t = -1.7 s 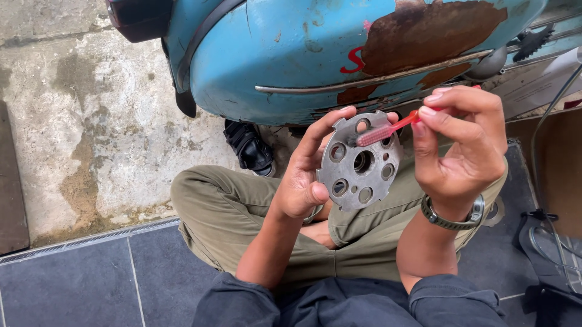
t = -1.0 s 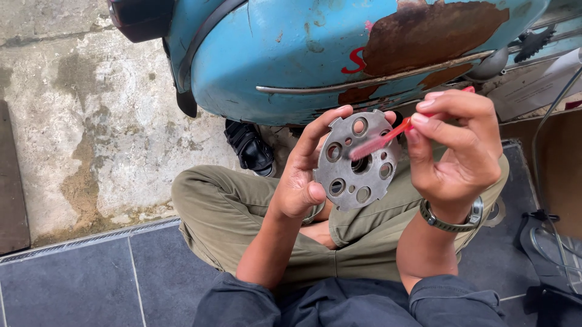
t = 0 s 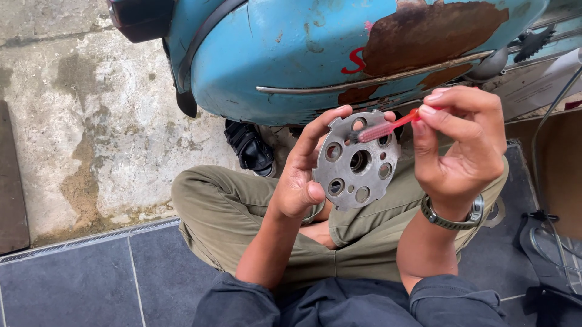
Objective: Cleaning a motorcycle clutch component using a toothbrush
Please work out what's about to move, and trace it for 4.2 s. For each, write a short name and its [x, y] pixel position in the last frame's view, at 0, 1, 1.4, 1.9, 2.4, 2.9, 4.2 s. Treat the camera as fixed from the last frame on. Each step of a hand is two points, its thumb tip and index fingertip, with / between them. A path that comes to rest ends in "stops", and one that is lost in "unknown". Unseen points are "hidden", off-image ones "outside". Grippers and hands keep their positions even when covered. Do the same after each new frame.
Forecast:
red toothbrush: [415, 115] [401, 129] [409, 122] [403, 128] [409, 124] [402, 131] [415, 118]
right hand: [421, 118]/[420, 115] [414, 128]/[415, 125] [419, 122]/[419, 120] [415, 129]/[414, 126] [418, 125]/[418, 121] [414, 131]/[413, 126] [422, 118]/[424, 115]

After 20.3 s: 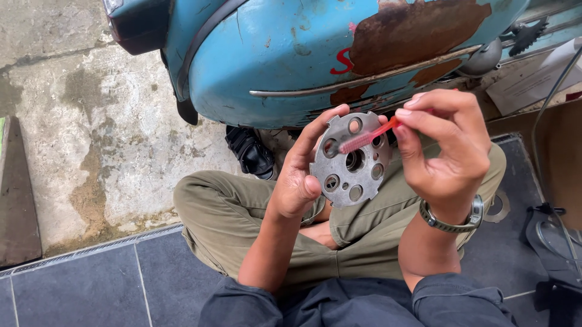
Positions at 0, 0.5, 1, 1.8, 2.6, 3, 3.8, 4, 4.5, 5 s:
red toothbrush: [395, 122] [407, 111] [396, 117] [400, 117] [403, 113] [398, 118] [405, 112] [401, 114] [394, 122] [406, 106]
left hand: [311, 189]/[343, 109] [310, 188]/[342, 108] [312, 184]/[342, 104] [314, 186]/[344, 105] [313, 188]/[344, 107] [312, 188]/[345, 106] [312, 188]/[342, 107] [312, 189]/[340, 111] [312, 189]/[344, 106] [312, 177]/[340, 105]

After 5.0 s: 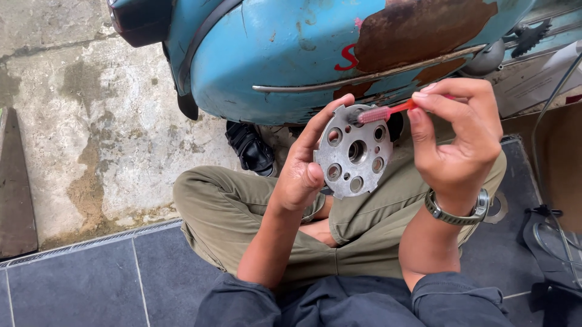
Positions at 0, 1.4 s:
round metal clutch plate with holes: [354, 151] [318, 156]
red toothbrush: [412, 104] [349, 140]
left hand: [317, 173]/[345, 101] [302, 150]/[330, 130]
right hand: [413, 106]/[414, 98] [357, 142]/[350, 134]

